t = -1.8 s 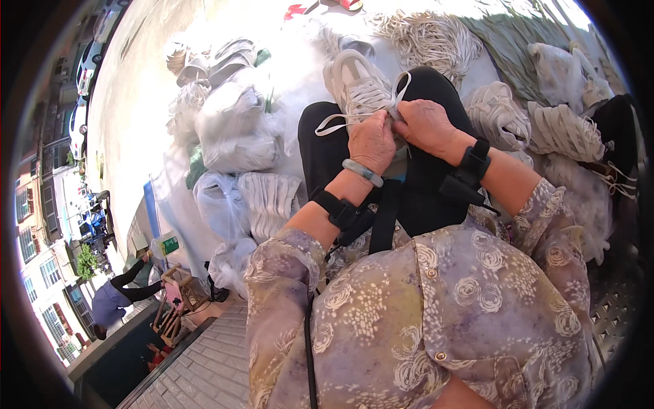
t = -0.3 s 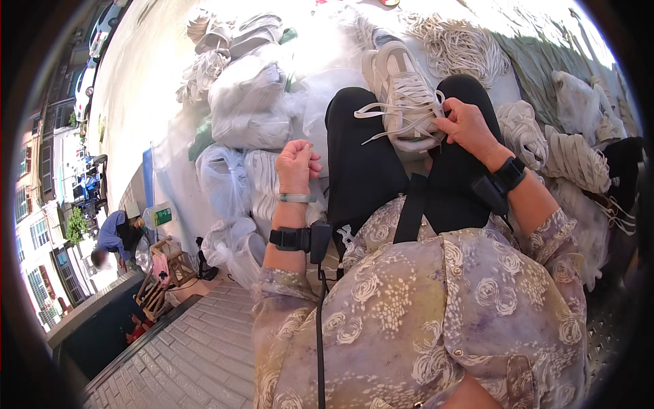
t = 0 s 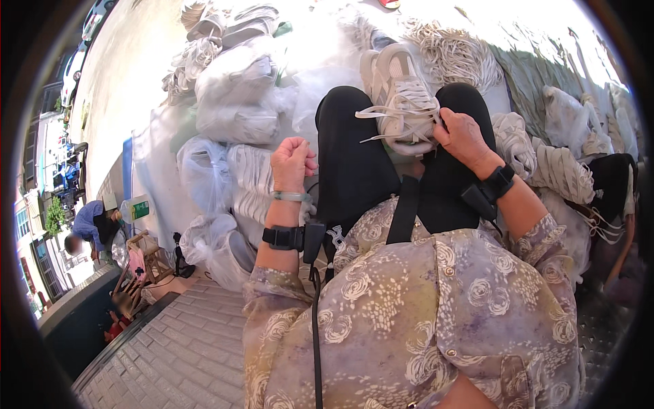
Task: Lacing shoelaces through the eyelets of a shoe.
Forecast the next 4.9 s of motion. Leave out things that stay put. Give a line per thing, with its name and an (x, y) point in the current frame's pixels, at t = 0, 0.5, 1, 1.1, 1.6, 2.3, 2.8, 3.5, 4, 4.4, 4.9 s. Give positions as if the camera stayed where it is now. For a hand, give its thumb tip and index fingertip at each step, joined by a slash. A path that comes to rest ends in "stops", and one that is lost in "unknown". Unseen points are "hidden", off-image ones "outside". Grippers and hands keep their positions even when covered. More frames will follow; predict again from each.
laced white shoe uppers: (405, 100) (452, 95) (399, 100) (398, 101) (393, 101) (395, 102) (449, 73) (580, 156) (556, 206) (516, 220) (513, 203)
stack of unlaced white shoe uppers: hidden hidden hidden hidden hidden hidden (392, 108) (394, 105) (382, 98) (378, 94) (376, 93)
left hand: (305, 143)/(307, 144) (360, 129)/(364, 125) (366, 128)/(361, 121) (382, 134)/(367, 123) (378, 126)/(366, 118) (378, 113)/(368, 117) (362, 103)/(364, 112) (374, 109)/(363, 102) (359, 109)/(356, 90) (353, 107)/(350, 89) (350, 105)/(347, 89)
right hand: (438, 123)/(445, 124) (486, 118)/(483, 127) (433, 105)/(436, 102) (437, 113)/(434, 99) (429, 114)/(424, 96) (426, 112)/(423, 95) (477, 102)/(470, 85) (580, 188)/(583, 168) (551, 233)/(553, 226) (512, 246)/(518, 239) (515, 228)/(520, 223)

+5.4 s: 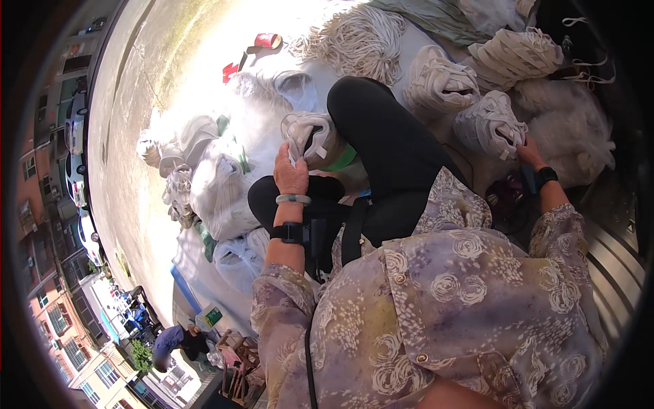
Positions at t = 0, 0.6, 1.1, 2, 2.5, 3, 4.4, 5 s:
laced white shoe uppers: (498, 125) (495, 124) (503, 126) (498, 126) (512, 129) (379, 89) hidden hidden
stack of unlaced white shoe uppers: (310, 138) (312, 141) (309, 132) (305, 136) (305, 138) (217, 161) (284, 140) (290, 134)
left hand: (302, 156)/(287, 142) (309, 159)/(301, 151) (327, 162)/(321, 149) (324, 159)/(324, 151) (307, 160)/(302, 158) (219, 187)/(207, 176) (283, 178)/(278, 176) (311, 169)/(306, 166)
right hand: (513, 140)/(516, 133) (518, 145)/(513, 135) (520, 149)/(518, 142) (511, 145)/(514, 133) (532, 156)/(534, 150) (434, 106)/(418, 87) (322, 119)/(314, 116) (295, 113)/(307, 106)

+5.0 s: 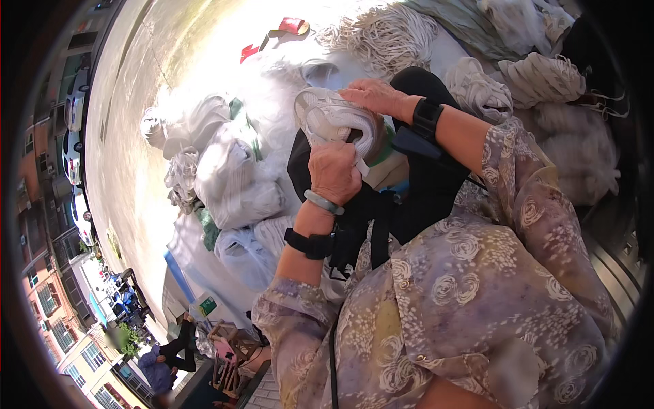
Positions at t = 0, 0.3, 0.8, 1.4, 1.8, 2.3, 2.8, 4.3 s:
stack of unlaced white shoe uppers: (335, 123) (328, 124) (339, 130) (356, 136) (360, 139) (365, 157) (365, 136) (361, 139)
flat white shoelace: hidden hidden hidden hidden hidden hidden (413, 42) (426, 113)
left hand: (354, 162)/(350, 158) (359, 167)/(356, 157) (365, 175)/(333, 137) (369, 197)/(347, 147) (381, 218)/(364, 158) (387, 216)/(376, 169) (386, 194)/(378, 138) (372, 182)/(366, 180)
right hand: (340, 101)/(348, 95) (331, 131)/(328, 106) (350, 143)/(345, 117) (364, 104)/(365, 99) (433, 56)/(432, 57) (430, 60)/(429, 60) (427, 49)/(432, 51) (367, 191)/(351, 175)

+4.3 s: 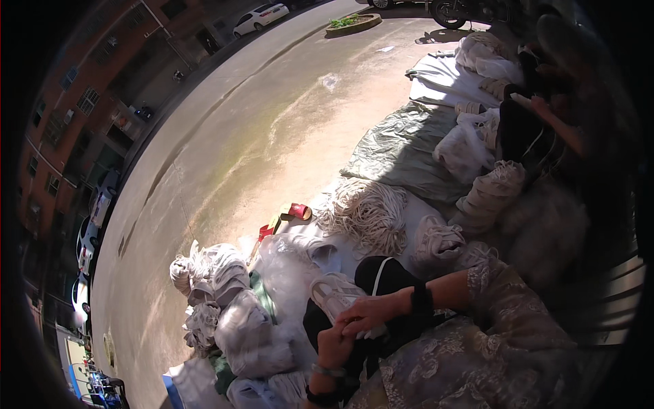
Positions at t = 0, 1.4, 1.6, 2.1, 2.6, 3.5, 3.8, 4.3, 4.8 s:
flat white shoelace: (379, 278) (371, 271) (368, 267) (377, 269) (380, 267) (389, 274) (389, 273) hidden hidden
left hand: (354, 326)/(351, 326) (356, 314)/(352, 315) (340, 310)/(335, 309) (352, 316)/(337, 311) (357, 316)/(340, 308) (308, 306)/(304, 310) (307, 307)/(304, 312) (311, 310)/(309, 309) (312, 311)/(309, 311)
right hand: (349, 330)/(340, 323) (357, 313)/(354, 309) (349, 299)/(349, 297) (363, 308)/(363, 306) (366, 305)/(366, 305) (360, 273)/(360, 269) stops

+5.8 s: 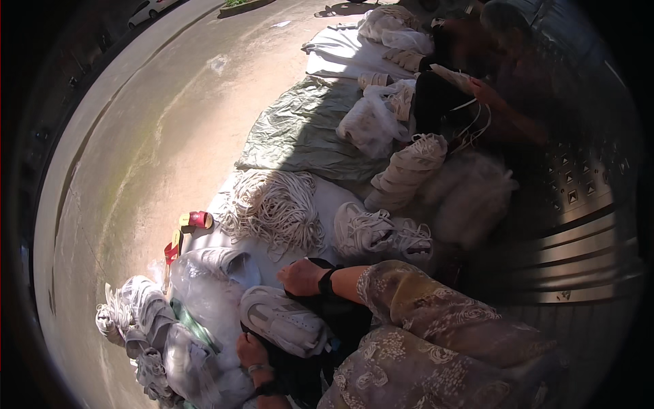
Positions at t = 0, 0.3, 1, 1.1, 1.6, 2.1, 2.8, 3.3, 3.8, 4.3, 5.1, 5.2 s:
flat white shoelace: hidden hidden (305, 278) (304, 279) (302, 274) (298, 273) (302, 270) (294, 273) (279, 314) (280, 319) (292, 283) (293, 280)
left hand: (250, 336)/(247, 338) (254, 330)/(245, 329) (276, 323)/(253, 323) (276, 322)/(254, 323) (276, 321)/(253, 321) (279, 326)/(255, 319) (285, 326)/(254, 320) (284, 327)/(254, 322) (280, 328)/(271, 328) (281, 325)/(273, 324) (274, 322)/(274, 324) (273, 322)/(272, 325)
right hand: (287, 287)/(287, 283) (288, 286)/(287, 284) (288, 310)/(288, 309) (289, 311)/(290, 309) (284, 306)/(287, 303) (289, 312)/(290, 308) (286, 309)/(289, 307) (284, 317)/(284, 312) (283, 308)/(281, 303) (290, 315)/(283, 310) (280, 320)/(276, 317) (281, 321)/(277, 317)

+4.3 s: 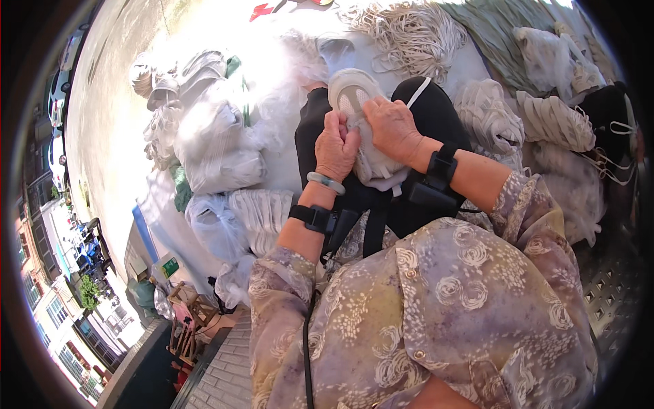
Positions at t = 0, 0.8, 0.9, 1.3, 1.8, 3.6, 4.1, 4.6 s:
flat white shoelace: (360, 121) (403, 96) (405, 94) (359, 118) (347, 126) hidden hidden (372, 100)
left hand: (356, 128)/(346, 121) (351, 119)/(349, 121) (350, 118)/(345, 121) (299, 140)/(294, 140) (287, 170)/(279, 157) unknown
right hand: (374, 124)/(370, 114) (358, 122)/(356, 116) (360, 124)/(357, 116) (413, 109)/(403, 98) (409, 101)/(406, 96) unknown

